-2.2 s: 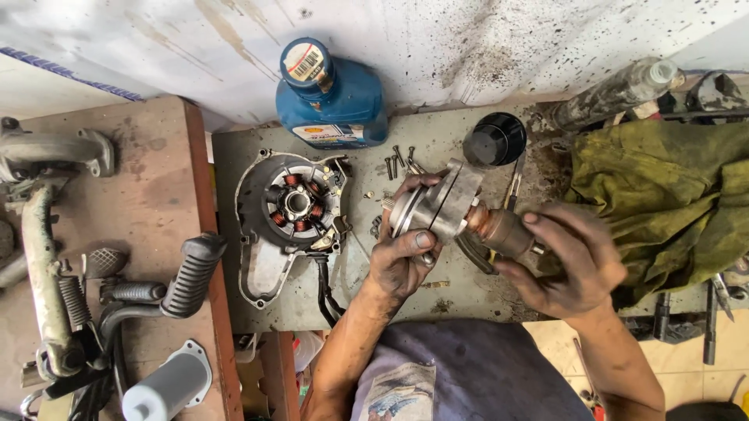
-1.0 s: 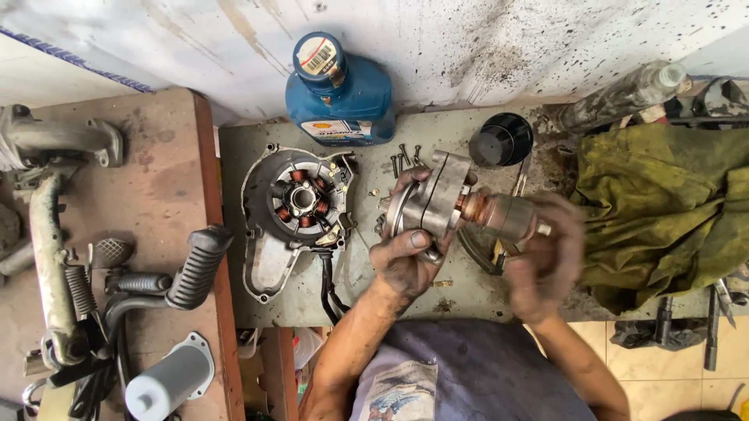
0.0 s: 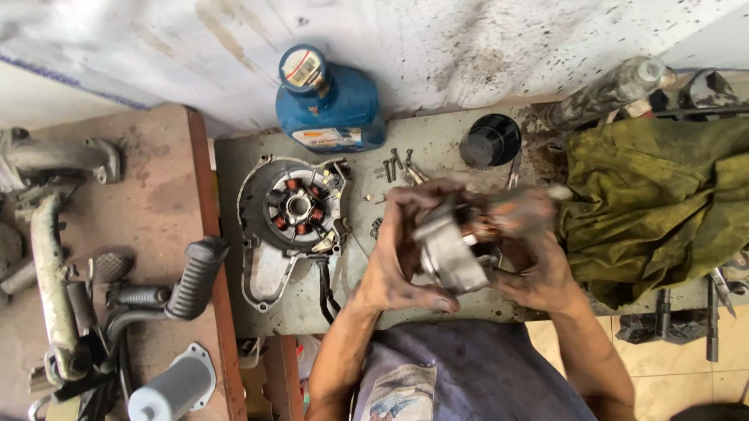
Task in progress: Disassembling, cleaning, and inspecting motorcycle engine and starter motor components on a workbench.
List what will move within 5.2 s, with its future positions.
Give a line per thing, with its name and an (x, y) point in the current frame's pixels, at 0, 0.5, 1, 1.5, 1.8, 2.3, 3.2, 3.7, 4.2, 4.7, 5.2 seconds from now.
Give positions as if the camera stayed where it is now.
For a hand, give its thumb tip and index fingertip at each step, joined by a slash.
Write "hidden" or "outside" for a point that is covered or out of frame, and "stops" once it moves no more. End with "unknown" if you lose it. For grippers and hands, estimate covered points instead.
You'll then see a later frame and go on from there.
silver starter motor gear housing: (452, 251) (461, 242) (445, 217) (467, 232) (462, 235) (473, 257) (471, 255) (456, 223) (455, 218) (460, 220) (466, 228)
copper-wound starter armature: (515, 213) (476, 219) (415, 173) (445, 192) (438, 191) (453, 208) (456, 210) (429, 170) (429, 160) (434, 166) (447, 176)
left hand: (445, 315)/(441, 200) (471, 305)/(455, 188) (441, 260)/(422, 180) (473, 286)/(457, 183) (466, 280)/(449, 186) (457, 313)/(456, 191) (447, 302)/(461, 197) (453, 265)/(443, 179) (449, 252)/(441, 176) (454, 260)/(441, 167) (468, 272)/(450, 174)
right hand: (495, 280)/(520, 217) (504, 270)/(506, 207) (481, 247)/(485, 248) (485, 267)/(488, 253) (485, 269)/(496, 237) (478, 283)/(468, 256) (483, 275)/(504, 250) (494, 260)/(467, 247) (493, 247)/(454, 244) (486, 247)/(465, 256) (469, 258)/(492, 226)

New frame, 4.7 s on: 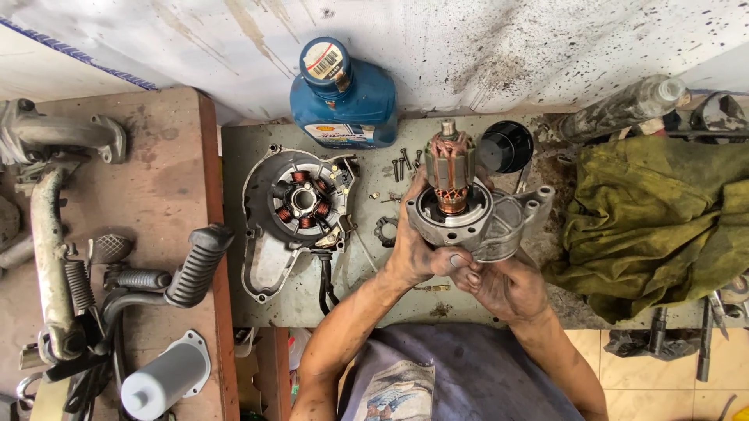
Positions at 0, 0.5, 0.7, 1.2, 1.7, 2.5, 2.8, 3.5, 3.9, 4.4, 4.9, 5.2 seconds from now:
silver starter motor gear housing: (470, 221) (477, 229) (477, 232) (485, 259) (496, 289) (494, 286) (488, 287) (484, 262) (478, 262) (424, 284) (454, 261) (450, 263)
copper-wound starter armature: (449, 165) (461, 176) (463, 180) (482, 229) (500, 291) (498, 285) (486, 282) (478, 245) (470, 238) (423, 256) (484, 229) (608, 180)
left hand: (466, 262)/(454, 167) (479, 274)/(463, 174) (476, 279)/(461, 177) (487, 309)/(471, 213) (484, 351)/(496, 220) (492, 353)/(500, 250) (488, 351)/(495, 245) (498, 318)/(477, 221) (495, 315)/(462, 204) (432, 328)/(412, 230) (477, 301)/(437, 201) (466, 307)/(425, 208)
right hand: (495, 249)/(472, 258) (477, 260)/(501, 229) (476, 269)/(488, 230) (489, 264)/(496, 229) (474, 245)/(481, 212) (463, 259)/(472, 218) (484, 265)/(489, 226) (485, 292)/(499, 234) (474, 292)/(499, 254) (483, 304)/(481, 281) (476, 257)/(496, 198) (579, 195)/(640, 137)

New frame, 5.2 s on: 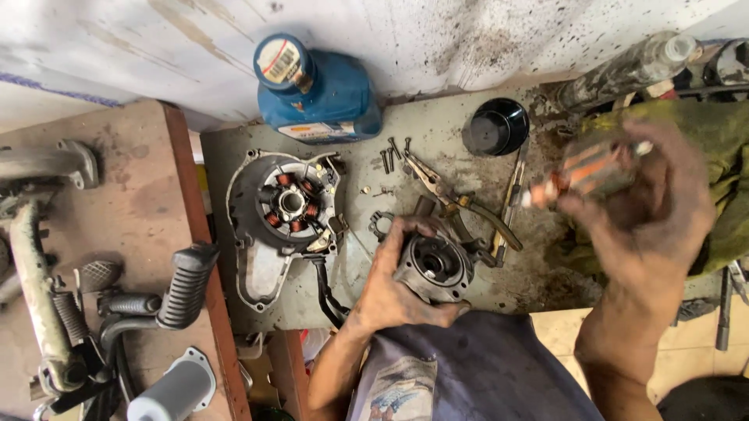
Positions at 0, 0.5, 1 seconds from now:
silver starter motor gear housing: (435, 267) (424, 291) (432, 296)
copper-wound starter armature: (591, 172) (487, 122) (471, 129)
left hand: (457, 307)/(401, 214) (460, 339)/(395, 269) (446, 326)/(406, 286)
right hand: (561, 189)/(622, 122) (482, 140)/(494, 88) (463, 152)/(475, 104)

